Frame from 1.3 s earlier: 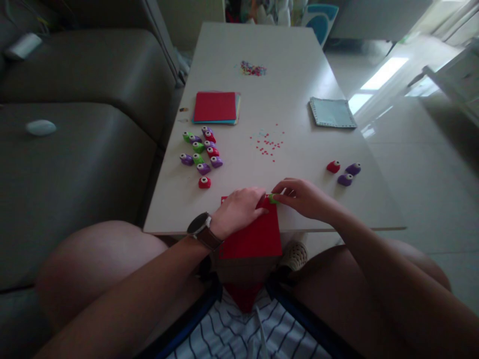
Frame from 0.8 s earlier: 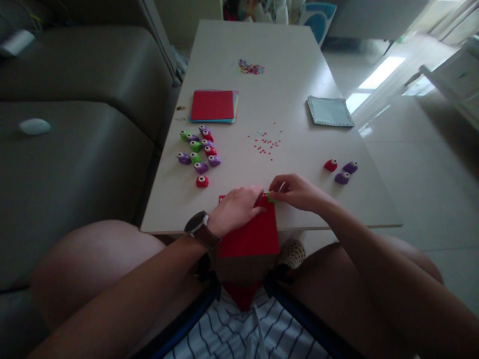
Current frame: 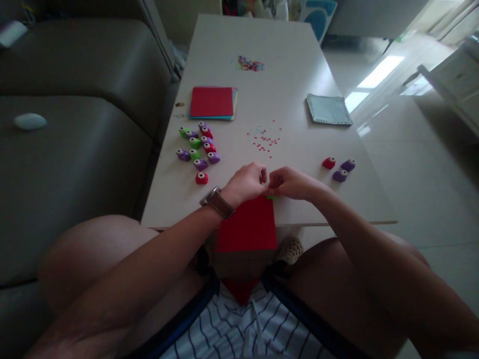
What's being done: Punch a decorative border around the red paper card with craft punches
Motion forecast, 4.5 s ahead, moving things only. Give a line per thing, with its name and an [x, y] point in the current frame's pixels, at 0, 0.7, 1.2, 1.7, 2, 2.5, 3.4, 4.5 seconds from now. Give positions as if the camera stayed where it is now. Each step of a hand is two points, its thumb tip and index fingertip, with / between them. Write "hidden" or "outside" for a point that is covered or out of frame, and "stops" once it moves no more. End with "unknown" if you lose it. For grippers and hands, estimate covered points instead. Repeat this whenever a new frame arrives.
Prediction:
red paper card with punched border: [247, 222] [242, 220] [242, 219] [243, 219] [246, 216] [249, 211] stops
green craft punch: [269, 193] [280, 186] [289, 184] [289, 183] [290, 185] [267, 183] [217, 168] [212, 170]
left hand: [269, 191]/[264, 186] [256, 211]/[253, 207] [256, 212]/[252, 207] [256, 212]/[253, 208] [260, 208]/[258, 205] [274, 186]/[269, 182] [214, 171]/[219, 168] [261, 208]/[260, 205]
right hand: [268, 193]/[276, 190] [278, 192]/[278, 187] [289, 187]/[284, 181] [285, 184]/[274, 165] [293, 188]/[284, 179] [272, 191]/[271, 181] [285, 182]/[282, 184] [280, 186]/[280, 189]

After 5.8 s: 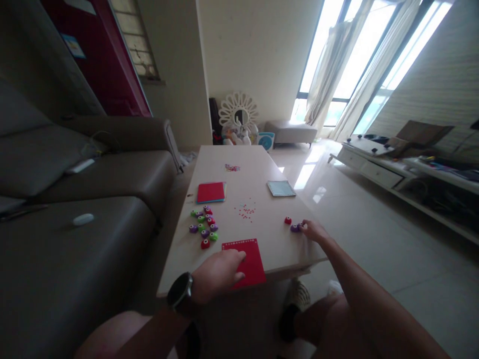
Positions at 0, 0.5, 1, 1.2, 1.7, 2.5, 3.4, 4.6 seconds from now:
purple craft punch: [302, 225] [294, 219] [265, 230] [267, 234] [268, 238] [265, 245] stops
left hand: [242, 276]/[245, 266] [247, 251]/[249, 245] [243, 250]/[246, 243] [244, 250]/[246, 246] [254, 241]/[251, 246] [253, 243]/[253, 244] [258, 258]/[255, 253] [263, 249]/[256, 253]
right hand: [302, 228]/[302, 227] [292, 223]/[292, 222] [267, 234]/[264, 231] [271, 241]/[266, 237] [270, 243]/[268, 239] [266, 251]/[263, 249] [262, 245]/[264, 247] [261, 248]/[266, 245]

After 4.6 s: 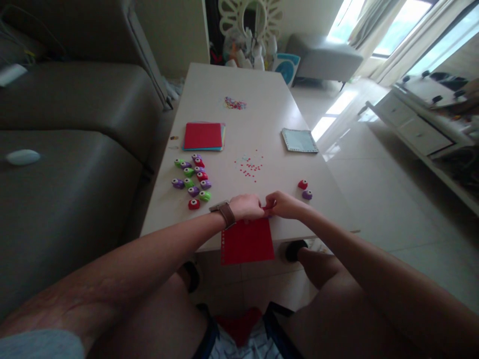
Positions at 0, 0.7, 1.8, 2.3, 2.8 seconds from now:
purple craft punch: [267, 211] [277, 203] [281, 206] [268, 201] [246, 199]
left hand: [267, 216]/[257, 219] [254, 226]/[253, 222] [257, 227]/[255, 222] [275, 202]/[268, 194] [248, 203]/[253, 200]
right hand: [264, 214]/[271, 212] [279, 208]/[276, 206] [283, 207]/[275, 203] [271, 206]/[270, 202] [269, 210]/[260, 204]

